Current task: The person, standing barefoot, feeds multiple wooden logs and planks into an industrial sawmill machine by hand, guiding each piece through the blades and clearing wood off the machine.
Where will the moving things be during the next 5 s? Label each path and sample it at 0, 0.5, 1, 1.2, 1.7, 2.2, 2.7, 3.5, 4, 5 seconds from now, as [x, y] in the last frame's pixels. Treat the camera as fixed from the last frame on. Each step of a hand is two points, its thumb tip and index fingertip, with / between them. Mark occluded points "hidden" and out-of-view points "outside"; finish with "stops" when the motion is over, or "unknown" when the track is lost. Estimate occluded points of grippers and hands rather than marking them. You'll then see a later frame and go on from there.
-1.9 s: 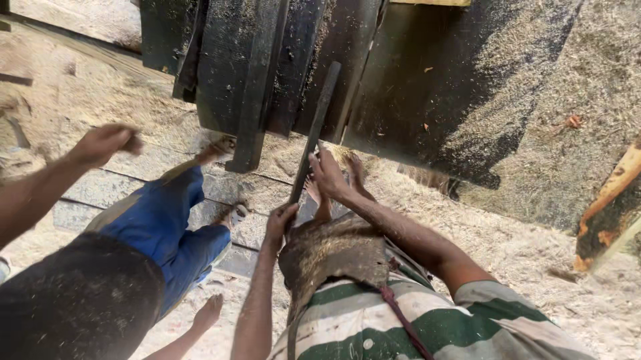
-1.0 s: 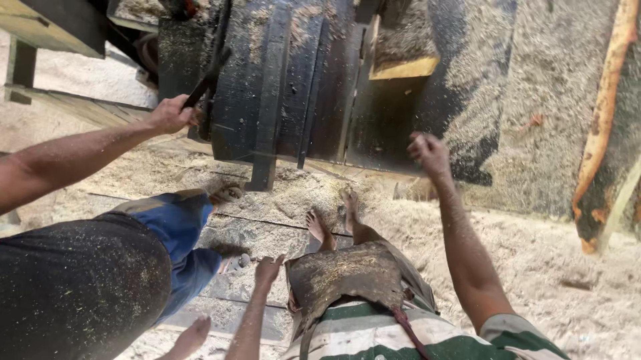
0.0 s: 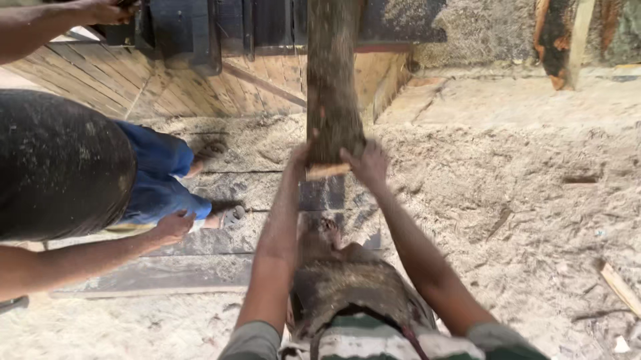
bark-covered wooden slab: [334, 85] [344, 204] [297, 340] [294, 343] [282, 281] [276, 181] [268, 93] outside outside outside
left hand: [313, 133]/[319, 149] [333, 293]/[322, 279] outside outside outside [265, 278]/[265, 273] [263, 185]/[257, 185] [272, 84]/[236, 59] [250, 24]/outside [248, 42]/[221, 55]
right hand: [341, 155]/[366, 141] [352, 241]/[362, 221] outside outside [289, 331]/[308, 299] [284, 232]/[305, 210] [280, 135]/[299, 124] [276, 28]/[294, 29] outside outside

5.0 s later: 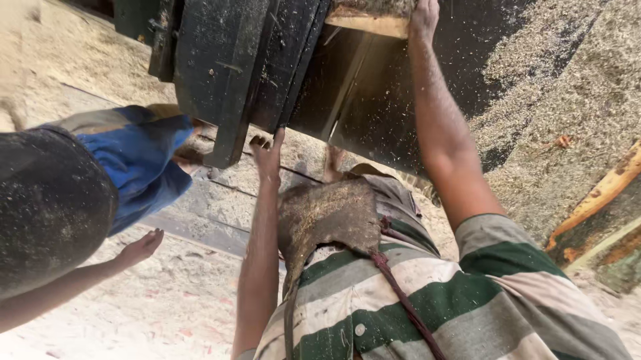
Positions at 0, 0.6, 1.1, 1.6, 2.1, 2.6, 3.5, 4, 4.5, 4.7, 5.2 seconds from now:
bark-covered wooden slab: [371, 14] hidden hidden hidden [496, 193] stops
long dark wooden batten: [243, 80] [243, 80] [228, 70] [237, 54] stops
oil swab stick: hidden hidden hidden hidden outside outside outside outside outside outside [468, 64]
left hand: [279, 131]/[245, 138] [288, 142]/[292, 143] [227, 159]/[198, 140] [162, 101]/[155, 91] [168, 160]/[171, 157] [141, 117]/[143, 109] [170, 118]/[171, 111] [175, 126]/[175, 117] [174, 144]/[173, 137] [181, 146]/[179, 138] [183, 151]/[180, 142]
right hand: outside [474, 129]/[513, 126] [437, 156]/[462, 155] outside outside outside outside outside outside outside [459, 65]/[440, 75]

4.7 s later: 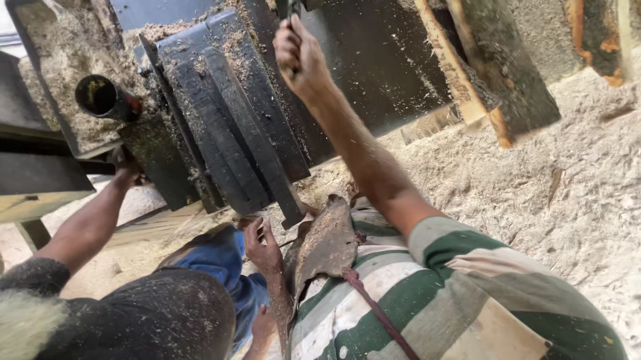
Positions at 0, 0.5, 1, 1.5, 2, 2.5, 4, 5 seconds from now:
oil swab stick: [292, 14] outside outside [288, 120] [110, 114] hidden [103, 95] [103, 95]
left hand: [269, 222]/[264, 220] [272, 229]/[266, 226] [277, 231]/[273, 227] [250, 227]/[246, 223] [203, 232]/[199, 229] [162, 245]/[146, 250] outside outside
right hand: [297, 19]/[290, 30] outside/[371, 14] outside [304, 132]/[305, 138] [86, 104]/[97, 122] [259, 171]/[256, 169] outside outside

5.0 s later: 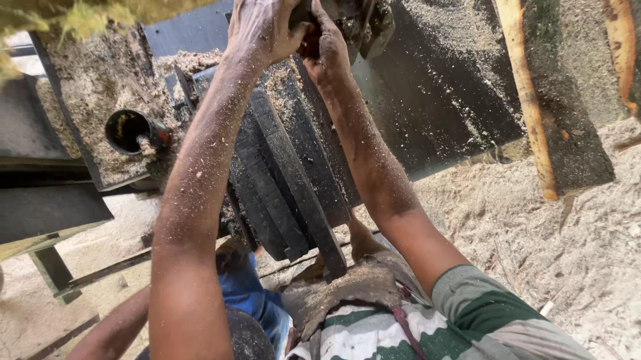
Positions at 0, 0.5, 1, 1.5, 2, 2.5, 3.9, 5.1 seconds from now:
long dark wooden batten: [298, 180] [298, 180] [298, 180] [298, 180] [298, 180] [298, 180] [291, 188] [277, 204]
left hand: [300, 28]/outside [298, 30]/outside [289, 24]/[287, 3] [291, 11]/[288, 1] unknown
right hand: [318, 9]/[308, 9] [315, 12]/[305, 16] [312, 4]/[303, 9] [314, 1]/[308, 0] [318, 4]/[307, 6] [299, 22]/[292, 25] [302, 220]/[310, 194] [342, 151]/[345, 133]

